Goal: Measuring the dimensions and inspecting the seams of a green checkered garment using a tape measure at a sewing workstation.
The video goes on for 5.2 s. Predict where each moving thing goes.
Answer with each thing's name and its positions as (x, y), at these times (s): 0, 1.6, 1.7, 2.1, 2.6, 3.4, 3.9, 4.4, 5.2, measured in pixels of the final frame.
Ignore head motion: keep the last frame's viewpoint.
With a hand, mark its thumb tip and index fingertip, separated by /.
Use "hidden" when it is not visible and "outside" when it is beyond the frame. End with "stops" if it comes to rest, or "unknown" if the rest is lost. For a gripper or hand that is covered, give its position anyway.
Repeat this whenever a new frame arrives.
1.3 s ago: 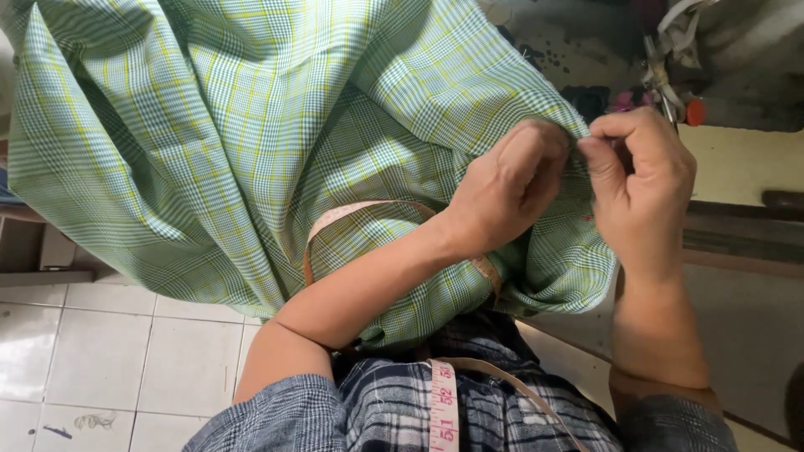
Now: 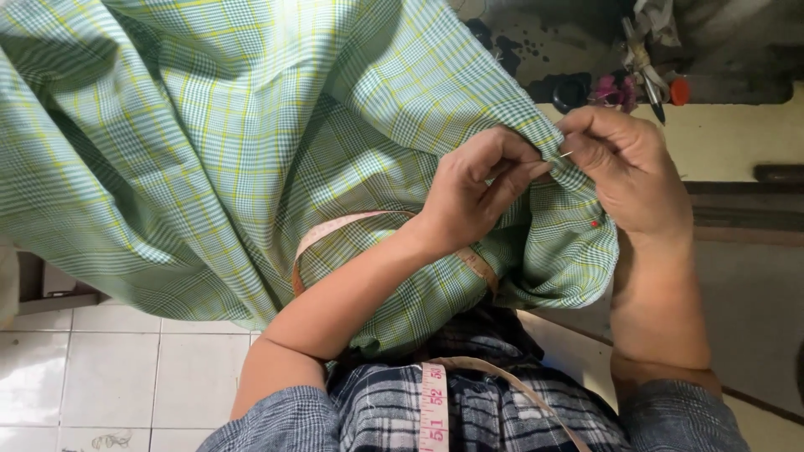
green checkered garment: (308, 163) (339, 174) (314, 199) (331, 184) (330, 174) (319, 159) (313, 176) (318, 194) (319, 187)
pink tape measure: (339, 223) (339, 223) (339, 223) (339, 223) (339, 223) (339, 223) (339, 223) (424, 346) (268, 289)
right hand: (569, 141)/(552, 135) (624, 215)/(604, 202) (628, 267)/(604, 244) (593, 143)/(591, 138) (607, 103)/(615, 97) (558, 152)/(569, 136) (547, 146)/(558, 135) (548, 145)/(560, 132) unknown

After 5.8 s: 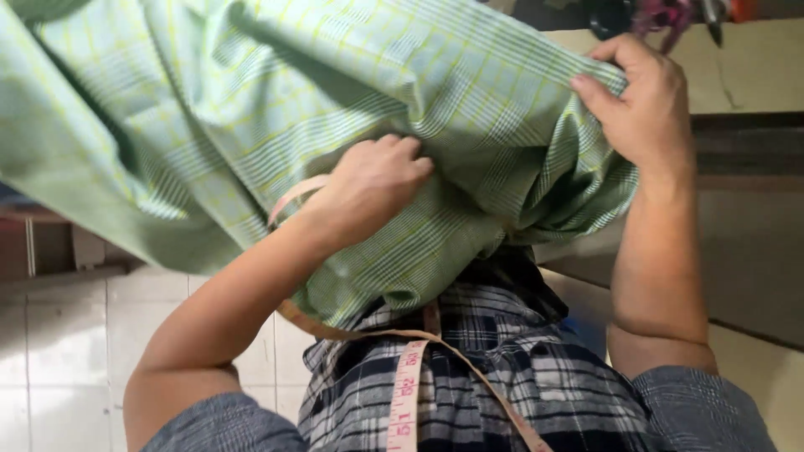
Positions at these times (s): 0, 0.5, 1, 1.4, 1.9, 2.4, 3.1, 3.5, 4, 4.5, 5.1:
green checkered garment: (320, 132) (334, 135) (347, 103) (348, 102) (348, 96) (355, 95) (333, 87) (310, 88) (303, 95) (300, 102) (292, 106)
pink tape measure: (301, 191) (336, 46) (338, 37) (351, 33) (361, 43) (381, 44) (355, 46) (325, 47) (317, 59) (320, 65) (249, 146)
left hand: (409, 181)/(413, 182) (332, 29)/(328, 34) (520, 101)/(542, 84) (524, 89)/(530, 73) (531, 64)/(548, 60) (538, 60)/(550, 56) (532, 52)/outside (504, 49)/(508, 32) (497, 45)/(500, 36) (506, 49)/(501, 35) (493, 156)/(494, 121)
right hand: (576, 78)/(589, 64) (580, 82)/(595, 64) (579, 80)/(596, 73) (578, 84)/(600, 72) (587, 94)/(595, 67) (583, 93)/(594, 73) (585, 92)/(593, 82) (590, 86)/(597, 78) (569, 72)/(575, 42) (518, 44)/(530, 34) (537, 41)/(538, 41)

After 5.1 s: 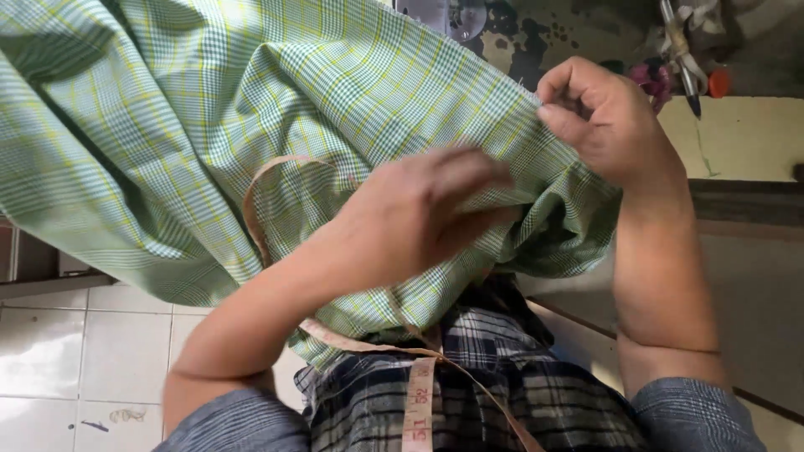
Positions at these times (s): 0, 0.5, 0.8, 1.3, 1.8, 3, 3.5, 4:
green checkered garment: (308, 151) (296, 167) (297, 167) (300, 159) (275, 171) (269, 178) (296, 187) (295, 183)
left hand: (503, 226)/(505, 192) (507, 146)/(496, 126) (504, 139)/(496, 135) (492, 130)/(487, 136) (415, 119)/(412, 110) (401, 36)/(404, 43) (423, 46)/(423, 48) (424, 63)/(423, 55)
right hand: (544, 110)/(545, 110) (515, 129)/(516, 124) (514, 130)/(514, 125) (558, 210)/(573, 163) (578, 71)/(577, 55) (582, 115)/(576, 90) (552, 108)/(562, 93) (552, 83)/(557, 68)

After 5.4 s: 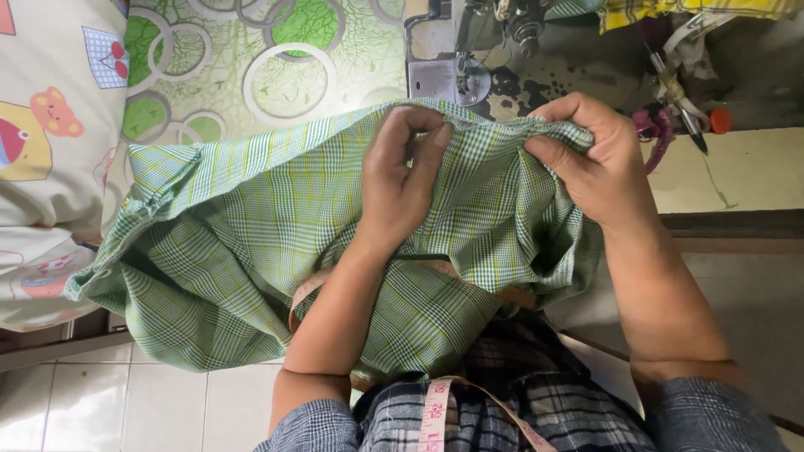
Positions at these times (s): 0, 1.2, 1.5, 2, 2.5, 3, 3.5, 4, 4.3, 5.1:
green checkered garment: (333, 232) (324, 245) (321, 246) (326, 244) (324, 246) (333, 240) stops
left hand: (441, 130)/(440, 126) (420, 113)/(420, 106) (421, 114)/(419, 109) (412, 110)/(412, 103) (420, 117)/(423, 112) (430, 110)/(428, 107) (429, 117)/(425, 106) (507, 166)/(507, 145) (506, 161)/(502, 151) (497, 167)/(500, 170)
right hand: (525, 137)/(537, 120) (509, 124)/(519, 112) (509, 121)/(515, 103) (506, 116)/(516, 103) (516, 121)/(528, 109) (525, 115)/(541, 100) (522, 113)/(532, 105) (523, 120)/(532, 109) (519, 130)/(529, 119) (529, 129)/(534, 115)

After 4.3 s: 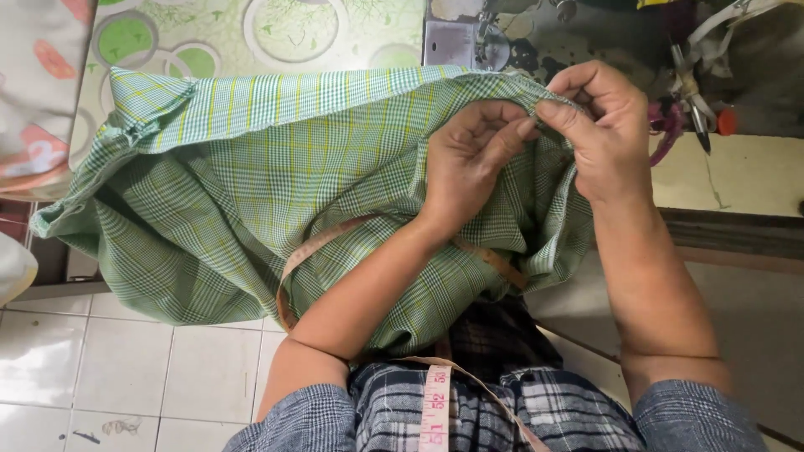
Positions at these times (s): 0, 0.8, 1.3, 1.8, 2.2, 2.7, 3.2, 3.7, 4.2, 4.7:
green checkered garment: (327, 201) (330, 198) (328, 200) (332, 197) (328, 196) (330, 198) (332, 195) (335, 202) (357, 213) (358, 206)
small sewing pin: hidden (529, 124) (529, 124) (533, 118) (530, 123) (527, 128) (523, 135) (508, 153) hidden hidden
left hand: (528, 129)/(524, 119) (517, 135)/(520, 138) (519, 134)/(519, 141) (518, 131)/(518, 133) (529, 128)/(531, 140) (520, 136)/(522, 148) (524, 138)/(526, 146) (507, 149)/(497, 127) (439, 53)/(454, 44) (513, 51)/(501, 50)
right hand: (541, 101)/(553, 90) (551, 101)/(558, 87) (552, 104)/(562, 92) (541, 102)/(556, 99) (556, 111)/(565, 106) (565, 121)/(560, 107) (568, 124)/(559, 111) (571, 111)/(573, 100) (588, 99)/(593, 86) (583, 98)/(590, 84)

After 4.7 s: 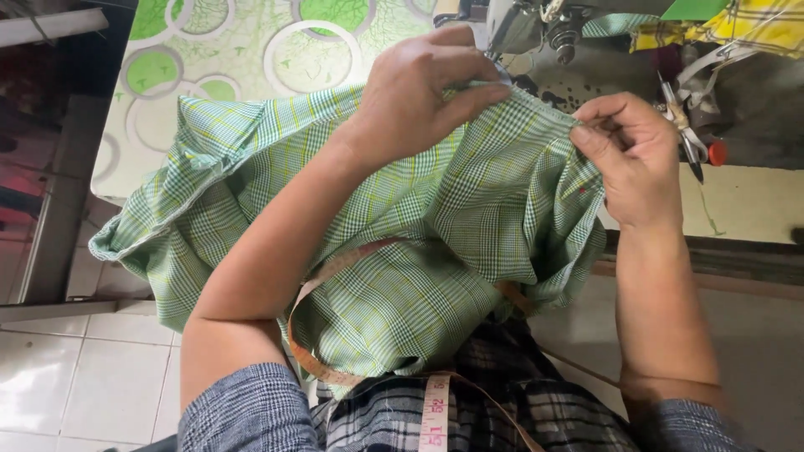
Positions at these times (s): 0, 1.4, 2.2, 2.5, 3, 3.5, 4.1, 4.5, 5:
green checkered garment: (364, 226) (335, 233) (344, 248) (342, 240) (342, 231) (382, 227) (277, 132) (313, 124) (289, 117)
left hand: (509, 88)/(498, 86) (478, 96)/(470, 88) (474, 123)/(468, 98) (400, 106)/(408, 100) (186, 267)/(89, 208) (259, 264)/(252, 246) outside outside (604, 37)/(616, 23)
right hand: (574, 129)/(580, 116) (491, 95)/(494, 87) (488, 105)/(491, 99) (476, 100)/(480, 92) (481, 95)/(476, 95) (474, 101)/(469, 101) (494, 109)/(491, 99) (464, 112)/(461, 104) (465, 117)/(466, 118)

